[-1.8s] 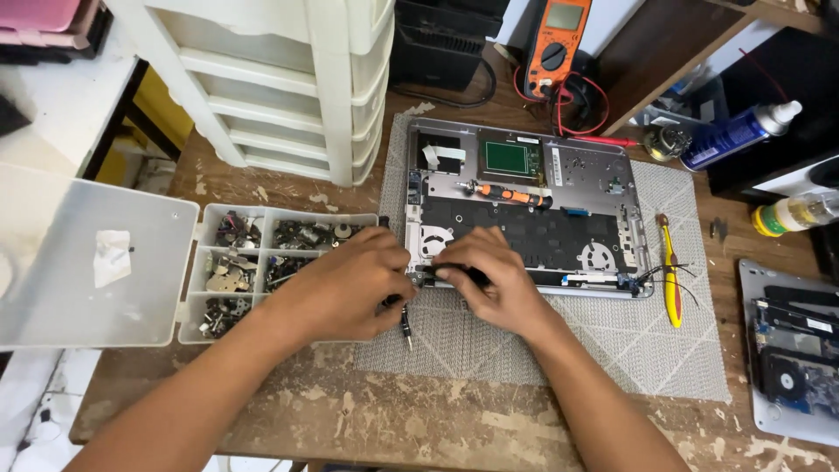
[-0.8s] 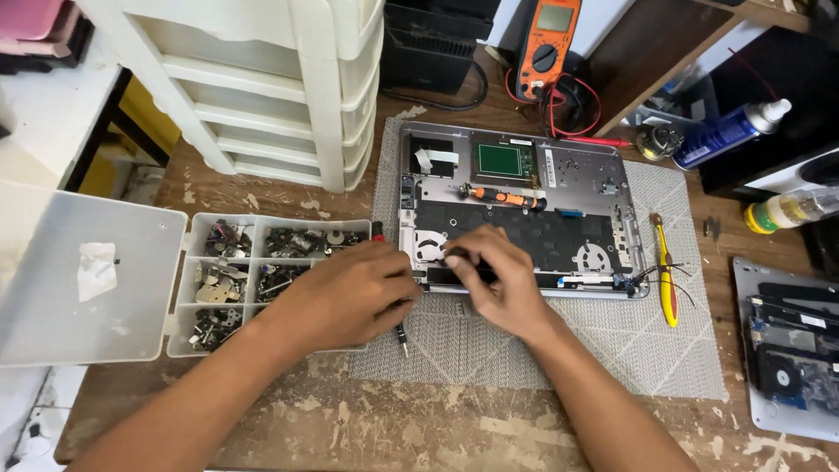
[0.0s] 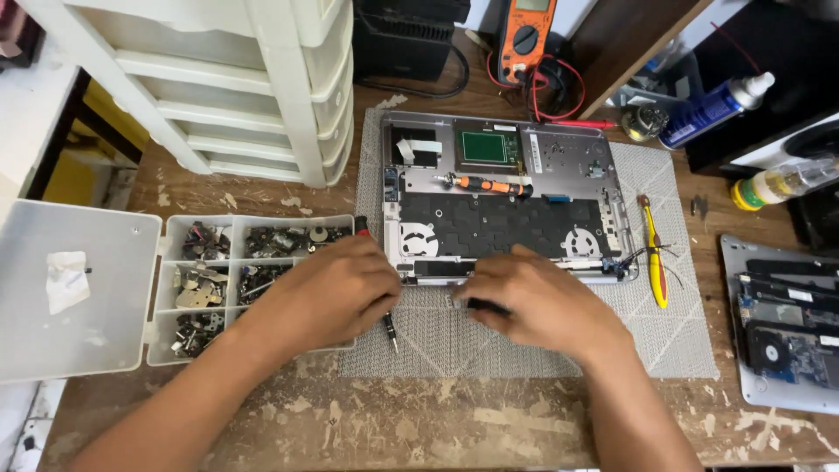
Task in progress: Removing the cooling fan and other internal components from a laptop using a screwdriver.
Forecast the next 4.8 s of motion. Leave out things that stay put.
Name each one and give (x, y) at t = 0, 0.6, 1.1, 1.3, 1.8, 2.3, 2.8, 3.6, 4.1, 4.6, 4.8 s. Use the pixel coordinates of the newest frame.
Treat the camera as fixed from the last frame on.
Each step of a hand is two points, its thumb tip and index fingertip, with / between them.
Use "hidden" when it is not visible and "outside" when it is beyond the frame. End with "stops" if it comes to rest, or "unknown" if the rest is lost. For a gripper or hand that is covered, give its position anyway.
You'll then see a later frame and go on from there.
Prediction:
black plastic hinge cover: (488, 307) (482, 304) (480, 307) (486, 290) (485, 270) (482, 273) (464, 258) (447, 259) stops
small metal hinge bracket: (458, 303) (454, 301) (452, 301) (448, 285) (442, 263) (438, 263) (421, 253) (401, 267) stops
left hand: (392, 309)/(393, 304) (396, 311)/(380, 317) (404, 303)/(394, 288) (403, 304)/(400, 284) (409, 302)/(410, 297) (411, 298)/(421, 253) (402, 301)/(400, 253) (405, 297)/(393, 261) (405, 296)/(394, 261) (405, 297)/(391, 266) (405, 298)/(390, 271)
right hand: (474, 311)/(459, 307) (461, 308)/(457, 304) (461, 313)/(448, 306) (451, 295)/(447, 292) (452, 265)/(439, 251) (450, 268)/(433, 254) (438, 257)/(424, 251) (419, 263)/(414, 265) (415, 262)/(415, 265) (413, 269)/(416, 266) (412, 270)/(415, 267)

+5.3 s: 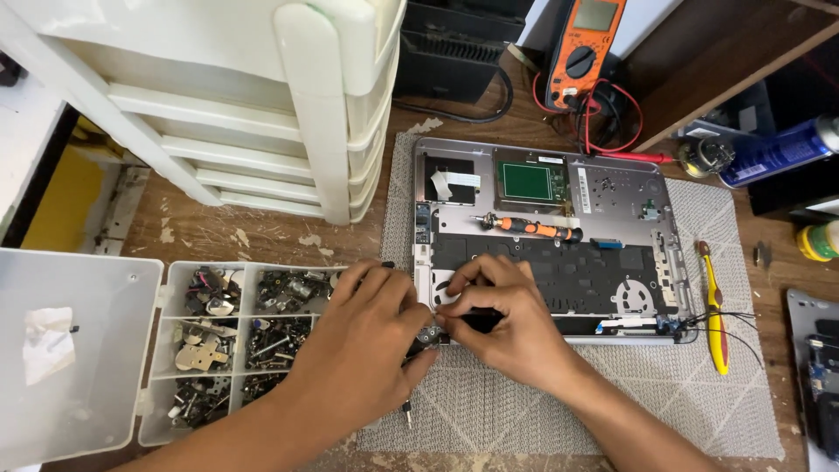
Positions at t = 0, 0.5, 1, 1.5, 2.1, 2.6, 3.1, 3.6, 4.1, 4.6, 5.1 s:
left hand: (437, 359)/(421, 324) (435, 358)/(416, 327) (437, 358)/(422, 325) (437, 360)/(424, 331) (437, 359)/(430, 330) (439, 360)/(435, 328) (442, 360)/(440, 322) (442, 359)/(435, 325) (442, 356)/(434, 325) (440, 359)/(443, 319) (442, 360)/(444, 322)

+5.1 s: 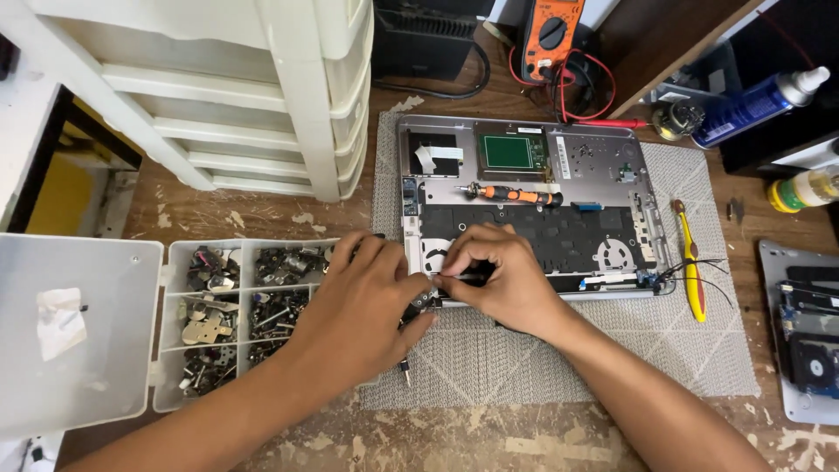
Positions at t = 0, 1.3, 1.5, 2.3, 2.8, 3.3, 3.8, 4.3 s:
orange and black screwdriver: (514, 195) (479, 260) (480, 262) (476, 266) (492, 246) (517, 215) (523, 208) (521, 198)
black plastic hinge cover: (477, 274) (518, 329) stops
left hand: (435, 321)/(435, 286) (430, 280)/(436, 241) (436, 283)/(438, 243) (437, 284)/(437, 261) (432, 272)/(432, 228) (441, 344)/(454, 330) (436, 354)/(423, 357) (433, 309)/(427, 307)
right hand: (435, 287)/(447, 283) (475, 269)/(463, 243) (474, 272)/(461, 244) (465, 279)/(465, 254) (482, 251)/(487, 236) (501, 220)/(511, 210) (519, 209)/(542, 177) (513, 203)/(552, 146)

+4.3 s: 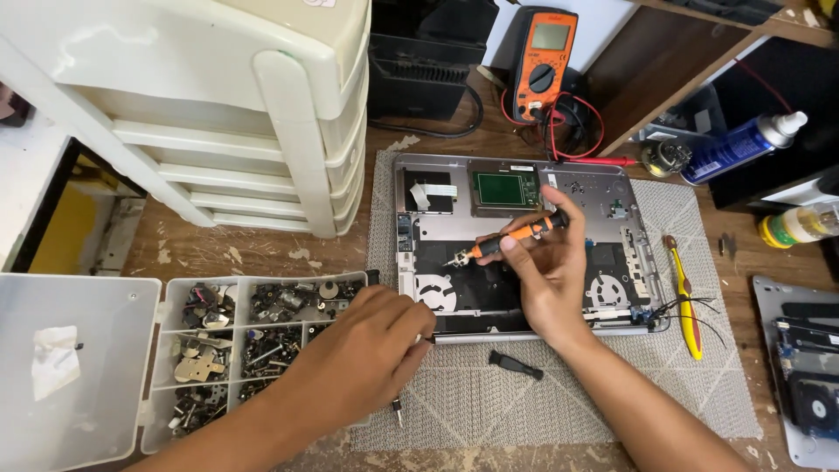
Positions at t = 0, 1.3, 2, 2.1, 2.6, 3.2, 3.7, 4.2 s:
orange and black screwdriver: (514, 236) (527, 273) (536, 307) (539, 305) (541, 307) (538, 308) (534, 317) (567, 295)
left hand: (427, 347)/(420, 344) (459, 337)/(442, 304) (444, 347)/(447, 314) (446, 352)/(449, 321) (445, 355)/(449, 342) (442, 351)/(450, 343) (440, 353)/(446, 346) (442, 354)/(446, 328)
right hand: (505, 241)/(543, 188) (523, 277)/(571, 223) (519, 306)/(584, 259) (532, 304)/(593, 262) (536, 308)/(598, 267) (535, 313)/(597, 271) (530, 323)/(592, 279) (561, 301)/(627, 231)

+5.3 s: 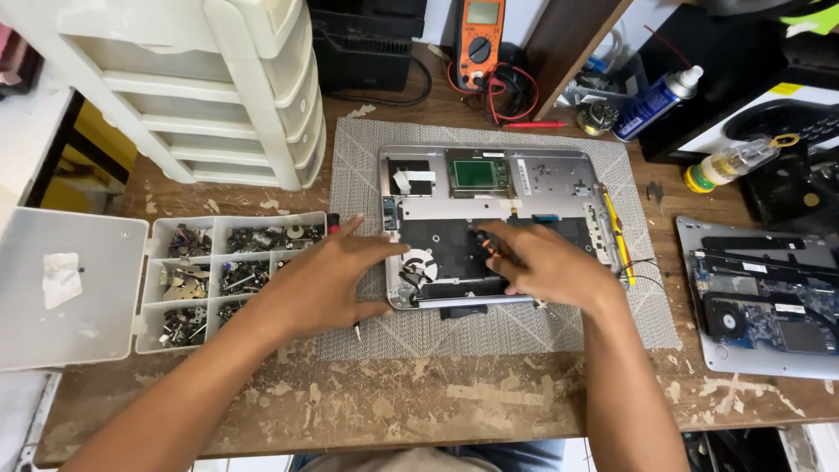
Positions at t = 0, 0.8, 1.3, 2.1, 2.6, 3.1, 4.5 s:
orange and black screwdriver: (492, 249) (494, 209) (458, 246) (457, 250) (463, 238) (458, 233) (443, 239)
opened silver laptop chassis: (498, 227) (506, 231) (499, 223) (502, 214) (509, 207) stops
left hand: (382, 314)/(400, 255) (427, 321)/(430, 304) (397, 316)/(398, 315) (402, 308)/(404, 298) (401, 287)/(403, 284) stops
right hand: (495, 268)/(478, 239) (491, 213)/(508, 158) (440, 259)/(474, 211) (445, 265)/(484, 232) (453, 246)/(494, 212) (445, 242)/(483, 205) (443, 258)/(455, 222)

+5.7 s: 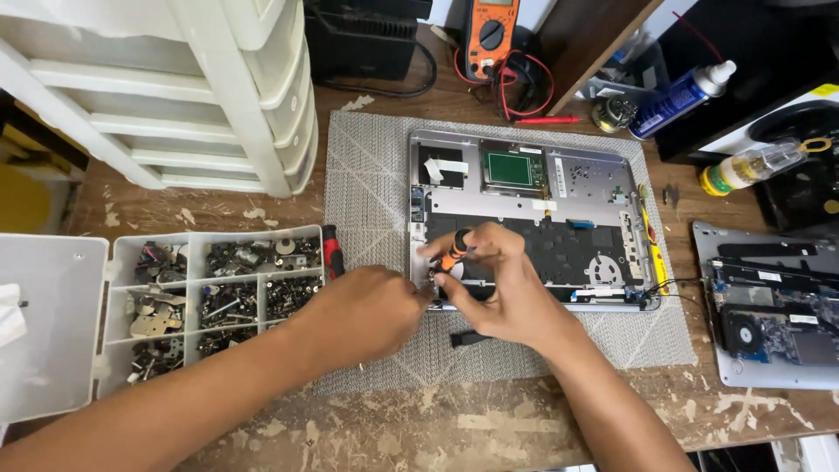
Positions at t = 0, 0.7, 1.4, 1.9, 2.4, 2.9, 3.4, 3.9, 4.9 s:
orange and black screwdriver: (451, 256) (459, 256) (452, 262) (458, 261) (454, 260) (460, 252) (518, 229) (506, 236) (502, 232)
left hand: (399, 313)/(399, 316) (400, 323)/(397, 325) (410, 324)/(397, 327) (408, 325)/(396, 326) (412, 318)/(404, 317) (419, 316)/(409, 308) (428, 315)/(422, 296) (426, 313)/(416, 308) (424, 307)/(420, 302)
right hand: (444, 278)/(467, 244) (442, 275)/(487, 244) (440, 283)/(469, 239) (438, 279)/(476, 245) (440, 280)/(468, 246) (440, 275)/(485, 236) (486, 248)/(562, 209) (469, 263)/(537, 224) (470, 256)/(531, 210)

